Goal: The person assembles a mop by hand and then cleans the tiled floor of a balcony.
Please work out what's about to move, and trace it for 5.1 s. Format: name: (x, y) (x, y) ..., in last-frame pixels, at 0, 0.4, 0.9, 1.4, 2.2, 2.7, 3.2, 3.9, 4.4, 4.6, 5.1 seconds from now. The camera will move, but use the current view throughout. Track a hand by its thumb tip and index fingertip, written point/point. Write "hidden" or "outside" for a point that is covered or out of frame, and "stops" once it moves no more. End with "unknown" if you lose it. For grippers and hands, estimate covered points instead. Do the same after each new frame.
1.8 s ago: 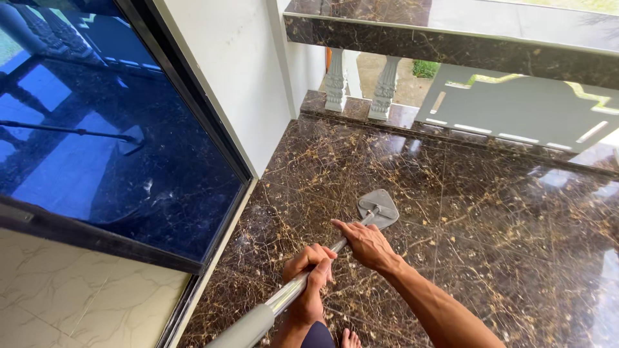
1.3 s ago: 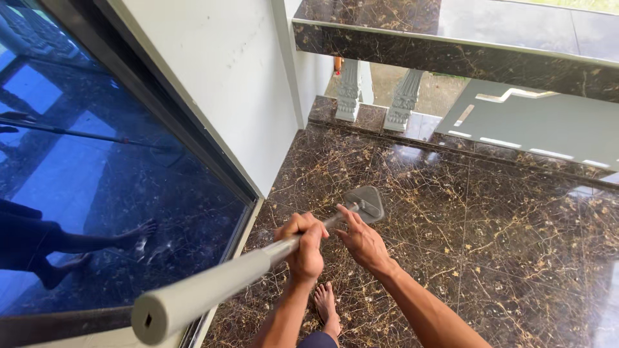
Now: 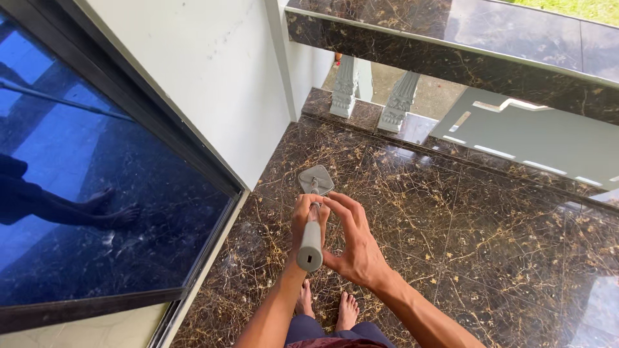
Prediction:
grey flat mop: (314, 215) (332, 212) (301, 216) (260, 207) (270, 187) (277, 185) (284, 177) (284, 194) (308, 155) (305, 162) (283, 201)
left hand: (326, 206)/(321, 205) (334, 231)/(333, 207) (333, 266)/(333, 258) (254, 259)/(255, 253) (271, 246)/(275, 226) (275, 234)/(283, 220) (288, 225)/(294, 205) (272, 247)/(281, 232) (301, 184)/(308, 169) (297, 194)/(307, 181) (261, 260)/(278, 236)
right hand: (315, 253)/(327, 198) (322, 244)/(335, 244) (304, 272)/(299, 254) (255, 262)/(251, 249) (259, 246)/(259, 235) (273, 235)/(268, 224) (278, 223)/(276, 211) (259, 250)/(261, 240) (282, 193)/(287, 186) (282, 201)/(287, 191) (269, 264)/(266, 240)

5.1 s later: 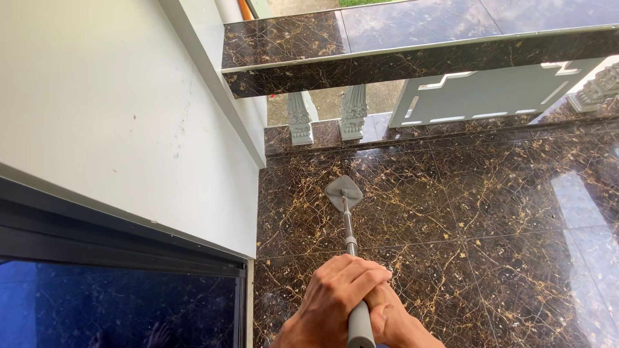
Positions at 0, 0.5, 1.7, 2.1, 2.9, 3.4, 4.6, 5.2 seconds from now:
grey flat mop: (350, 241) (359, 210) (392, 195) (400, 206) (407, 202) (425, 228) (420, 216) (411, 194)
left hand: (377, 309)/(379, 277) (380, 257)/(384, 245) (422, 229)/(423, 211) (446, 253)/(446, 230) (449, 239)/(445, 222) (487, 284)/(482, 255) (465, 275)/(460, 252) (449, 231)/(449, 221)
right hand: (354, 309)/(341, 287) (362, 265)/(350, 250) (393, 233)/(377, 225) (401, 258)/(394, 241) (403, 248)/(399, 240) (428, 278)/(417, 260) (423, 275)/(415, 267) (410, 241)/(407, 235)

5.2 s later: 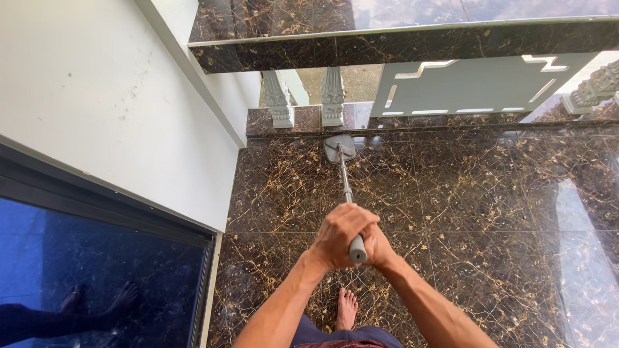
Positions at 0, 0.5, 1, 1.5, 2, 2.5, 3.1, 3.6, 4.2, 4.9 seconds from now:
grey flat mop: (347, 191) (358, 227) (356, 213) (356, 206) (363, 216) (366, 204) (366, 203) (379, 222) (381, 196) (390, 222)
left hand: (372, 232)/(374, 222) (400, 296)/(401, 268) (385, 262)/(390, 253) (379, 267)/(381, 250) (395, 283)/(399, 258) (390, 249)/(396, 241) (393, 255)/(396, 242) (417, 286)/(427, 265) (401, 245)/(409, 231) (432, 293)/(439, 267)
right hand: (346, 239)/(346, 233) (362, 279)/(354, 252) (355, 272)/(352, 263) (357, 269)/(351, 262) (372, 285)/(360, 277) (363, 259)/(359, 250) (365, 266)/(360, 260) (371, 268)/(367, 245) (378, 256)/(372, 246) (388, 288)/(382, 271)

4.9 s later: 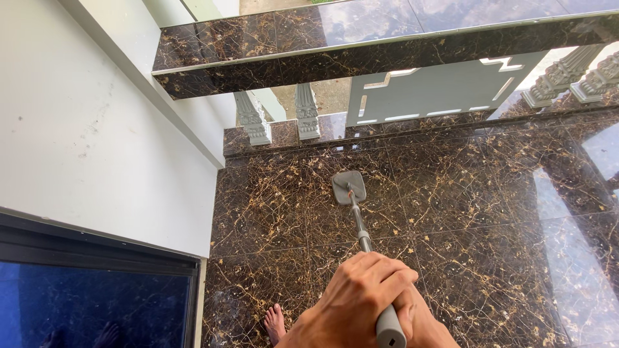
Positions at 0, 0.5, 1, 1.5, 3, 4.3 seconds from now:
grey flat mop: (363, 235) (357, 210) (354, 214) (357, 253) (391, 202) (401, 192)
left hand: (403, 305)/(409, 278) (378, 256)/(383, 241) (374, 276)/(375, 257) (381, 333)/(390, 308) (424, 258)/(425, 238) (440, 245)/(441, 229)
right hand: (369, 302)/(362, 284) (357, 266)/(351, 254) (355, 281)/(347, 272) (365, 324)/(354, 307) (390, 264)/(381, 252) (406, 256)/(394, 246)

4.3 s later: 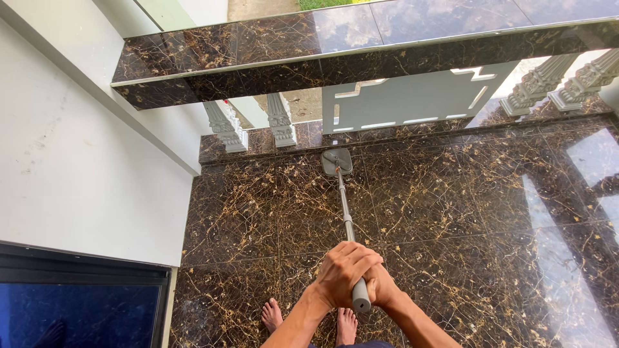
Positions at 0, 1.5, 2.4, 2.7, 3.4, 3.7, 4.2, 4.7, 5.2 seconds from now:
grey flat mop: (347, 218) (353, 218) (361, 228) (364, 218) (364, 210) (364, 223) (363, 206) (368, 211) (373, 233)
left hand: (374, 279)/(377, 262) (373, 275)/(379, 258) (400, 292)/(406, 271) (390, 266)/(398, 253) (393, 270)/(396, 248) (403, 288)/(407, 258) (384, 256)/(391, 239) (397, 272)/(402, 251) (412, 302)/(414, 280)
right hand: (352, 283)/(342, 272) (359, 282)/(349, 269) (357, 281)/(355, 265) (361, 274)/(356, 255) (362, 266)/(357, 244) (373, 277)/(363, 254) (368, 266)/(359, 250) (376, 281)/(368, 270) (377, 301)/(371, 277)

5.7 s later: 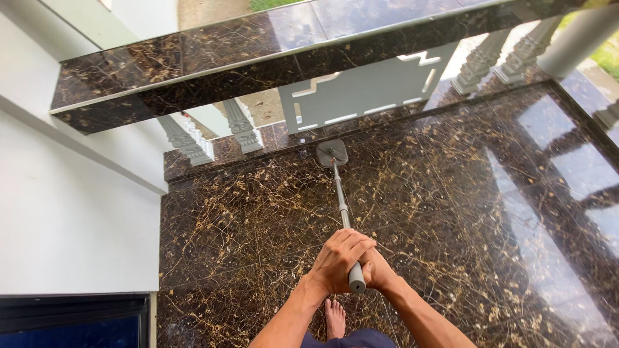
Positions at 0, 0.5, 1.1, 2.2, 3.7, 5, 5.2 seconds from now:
grey flat mop: (343, 208) (359, 252) (373, 225) (385, 188) (395, 208) (398, 175) (397, 173)
left hand: (365, 264)/(370, 244) (392, 336)/(397, 308) (412, 289)/(417, 270) (435, 234)/(430, 213) (434, 255)/(438, 237) (437, 216)/(434, 198) (439, 211)/(434, 195)
right hand: (354, 270)/(344, 257) (374, 321)/(362, 311) (377, 286)/(373, 264) (402, 250)/(389, 246) (406, 272)/(396, 260) (409, 237)/(395, 226) (406, 236)/(396, 228)

